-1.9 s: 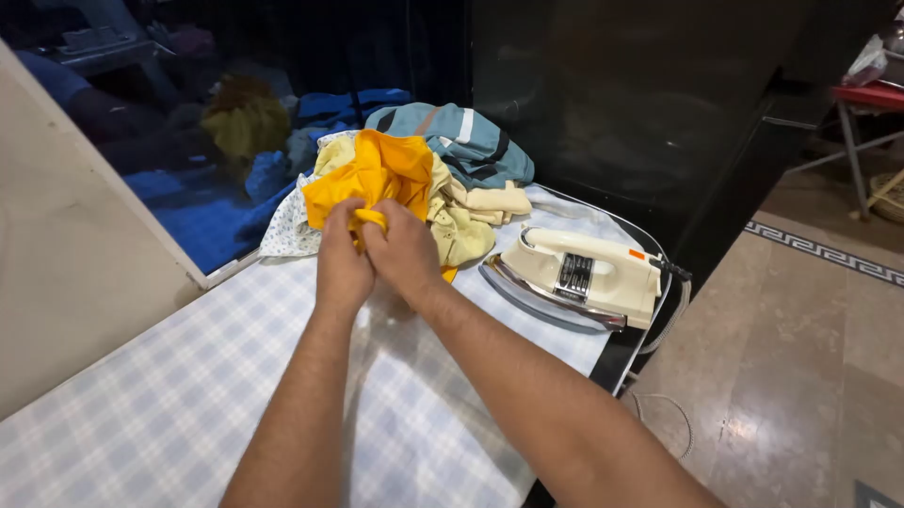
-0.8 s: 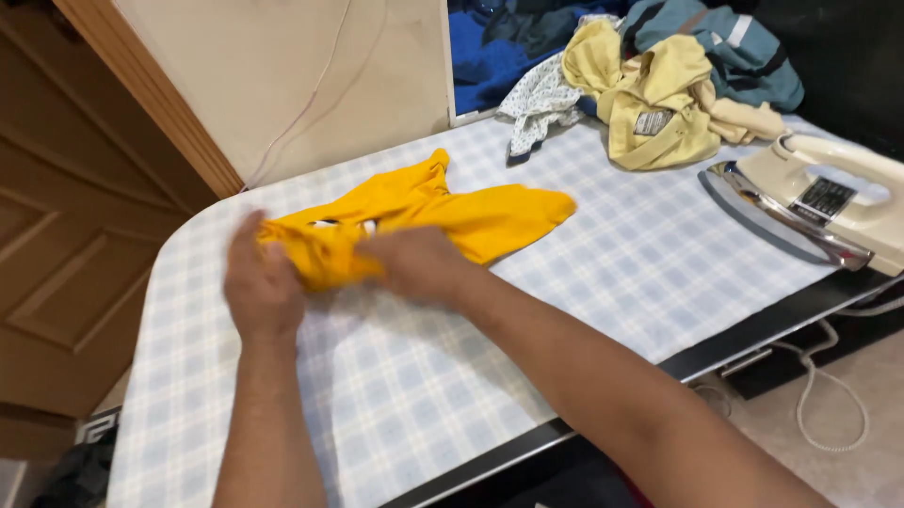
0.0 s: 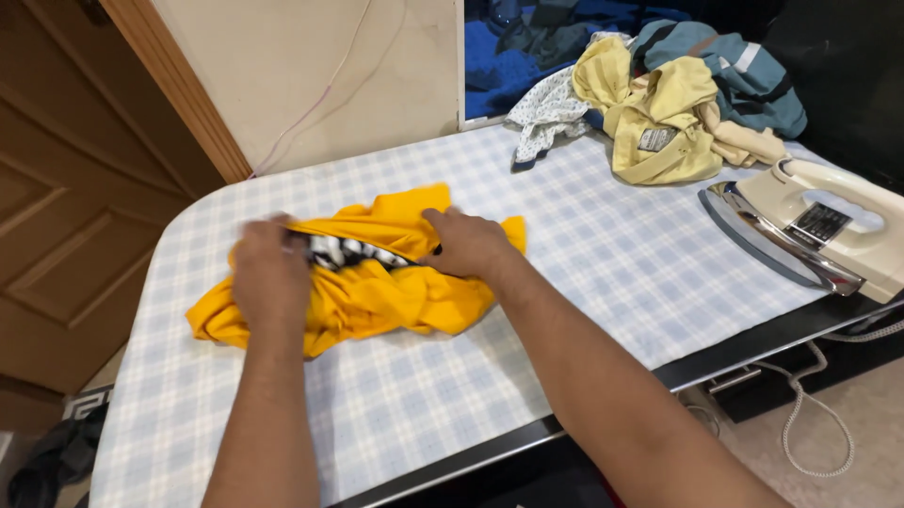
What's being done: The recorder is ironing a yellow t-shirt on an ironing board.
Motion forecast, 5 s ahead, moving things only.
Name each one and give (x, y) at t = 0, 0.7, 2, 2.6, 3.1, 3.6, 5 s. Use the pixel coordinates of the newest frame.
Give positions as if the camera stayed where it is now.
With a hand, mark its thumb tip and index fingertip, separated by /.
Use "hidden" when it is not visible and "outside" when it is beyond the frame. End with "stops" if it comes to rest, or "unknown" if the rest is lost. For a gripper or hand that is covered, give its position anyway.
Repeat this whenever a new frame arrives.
yellow Los Angeles t-shirt: (370, 275) (367, 262) (382, 304) (393, 273) (389, 270) (370, 241) (368, 252)
left hand: (305, 243)/(292, 225) (298, 254)/(305, 238) (324, 251)/(319, 227) (315, 268)/(296, 233) (279, 227)/(272, 218) (304, 206)/(264, 170) (322, 236)/(309, 214)
right hand: (418, 263)/(421, 221) (404, 258)/(409, 258) (396, 220)/(390, 197) (418, 221)/(424, 168) (440, 195)/(435, 187) (418, 166)/(435, 124) (417, 213)/(407, 199)

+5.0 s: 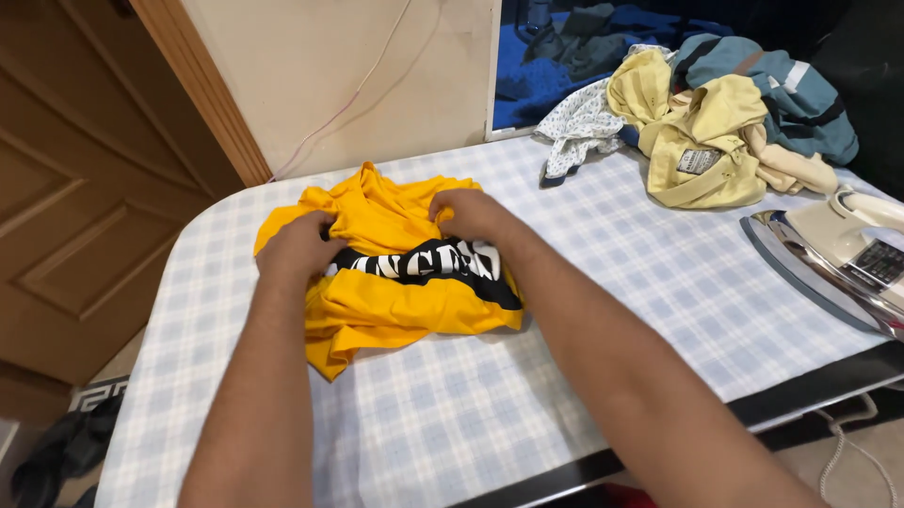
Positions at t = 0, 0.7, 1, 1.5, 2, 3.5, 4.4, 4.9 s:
yellow Los Angeles t-shirt: (391, 264) (387, 247) (386, 241) (391, 258) (395, 258) (385, 228) stops
left hand: (347, 246)/(334, 223) (326, 268)/(295, 267) (328, 256)/(297, 233) (307, 243)/(274, 230) (289, 224)/(263, 204) (283, 272)/(249, 248) (259, 285)/(262, 269) (287, 297)/(249, 261)
right hand: (443, 226)/(433, 211) (451, 228)/(465, 206) (467, 241)/(471, 217) (462, 213)/(475, 206) (474, 173)/(484, 161) (510, 212)/(511, 203) (490, 269)/(490, 247) (500, 249)/(503, 239)

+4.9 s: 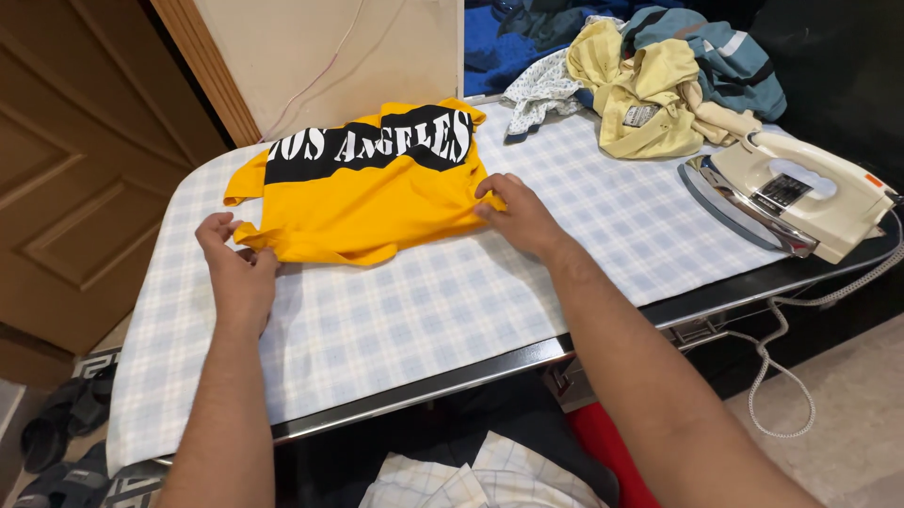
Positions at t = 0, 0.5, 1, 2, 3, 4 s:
yellow Los Angeles t-shirt: (366, 185) (376, 201) (374, 200) (383, 207) (380, 220) (385, 219)
left hand: (270, 254)/(231, 218) (283, 284)/(284, 258) (278, 282)/(276, 243) (283, 280)/(272, 274) (260, 214)/(229, 196) (277, 193)/(281, 181)
right hand: (477, 207)/(480, 198) (515, 202)/(504, 193) (512, 225)/(496, 202) (507, 192)/(502, 193) (482, 178)/(479, 162) (471, 154)/(468, 146)

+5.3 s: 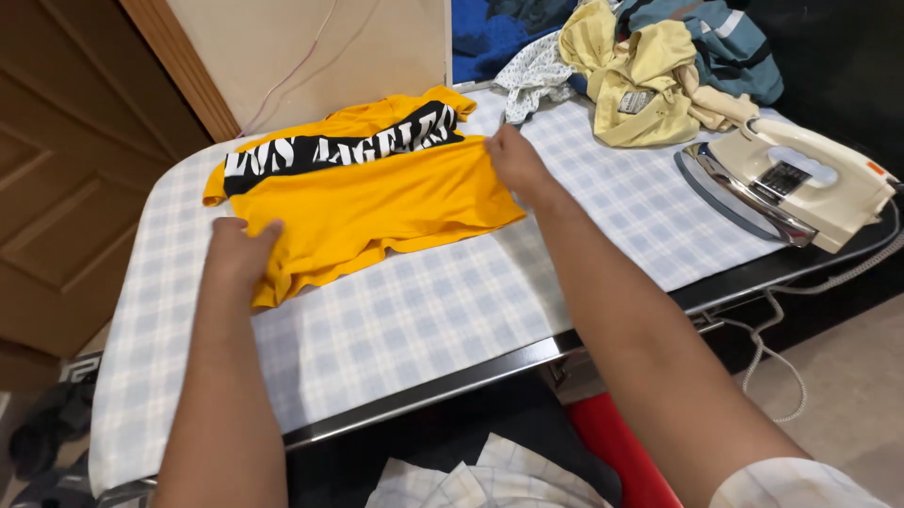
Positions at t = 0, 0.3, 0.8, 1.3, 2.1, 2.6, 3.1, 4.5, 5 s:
yellow Los Angeles t-shirt: (364, 190) (364, 186) (375, 236) (368, 230) (367, 222) (378, 215) (376, 209) (385, 206) (385, 206)
left hand: (279, 223)/(240, 224) (266, 224)/(239, 199) (270, 317)/(261, 298) (252, 244)/(227, 234) (223, 205)/(223, 189) (240, 181)/(241, 168) (245, 207)/(256, 168) (409, 237)/(394, 205) (524, 212)/(515, 184)
right hand: (484, 146)/(490, 152) (479, 155)/(491, 146) (522, 224)/(514, 210) (427, 183)/(431, 175) (453, 156)/(446, 145) (476, 131)/(462, 123) (476, 148)/(471, 120) (422, 244)/(419, 211) (523, 214)/(521, 186)

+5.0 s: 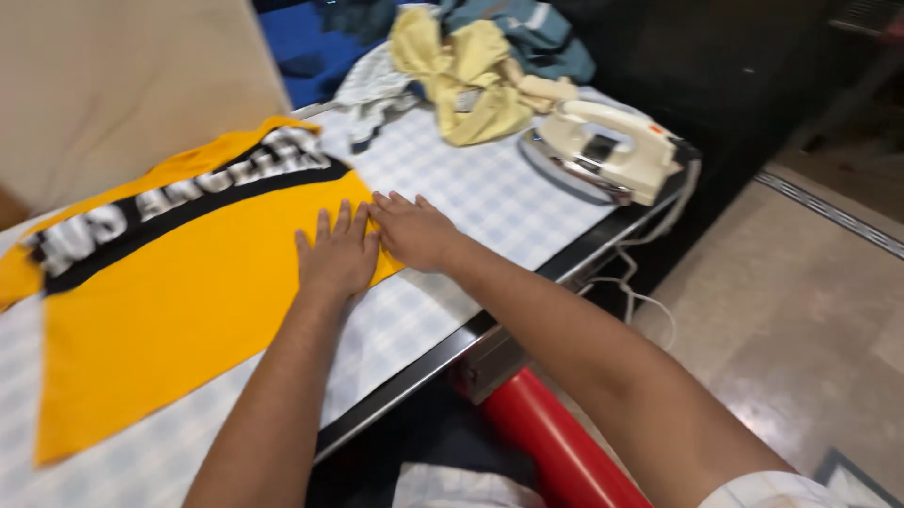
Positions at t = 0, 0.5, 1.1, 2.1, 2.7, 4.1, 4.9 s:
cream corded clothes iron: (599, 151) (599, 151) (590, 182) (365, 205) (370, 214) (375, 218) (389, 222)
left hand: (376, 232)/(363, 204) (557, 191)/(538, 145) (542, 207)/(523, 157) (336, 246)/(297, 210) (345, 276)/(344, 270) (380, 313)/(390, 277) (372, 313)/(364, 292)
right hand: (376, 233)/(370, 205) (553, 146)/(560, 102) (546, 162)/(565, 126) (306, 195)/(324, 153) (324, 222)/(338, 176) (322, 223)/(339, 173) (340, 223)/(359, 176)

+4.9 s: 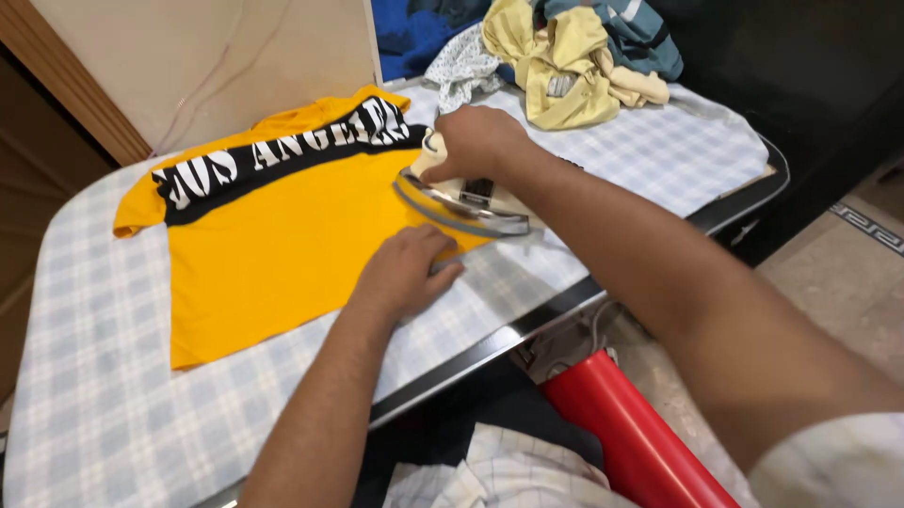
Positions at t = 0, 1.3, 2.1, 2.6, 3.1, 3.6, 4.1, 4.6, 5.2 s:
cream corded clothes iron: (470, 190) (391, 180) (300, 165) (294, 263) (216, 208) (228, 269) (213, 256) (288, 268) (244, 274)
left hand: (457, 268)/(449, 250) (408, 293)/(406, 280) (339, 308)/(335, 298) (271, 340)/(270, 329) (250, 343)/(254, 338) (203, 324)/(214, 347) outside/(47, 311) (38, 285)/(80, 294) (34, 257)/(120, 241)
right hand: (430, 185)/(448, 144) (347, 184)/(357, 137) (246, 166)/(263, 120) (228, 287)/(233, 228) (153, 215)/(182, 169) (159, 281)/(167, 222) (132, 278)/(142, 220) (252, 296)/(232, 246) (165, 297)/(172, 245)

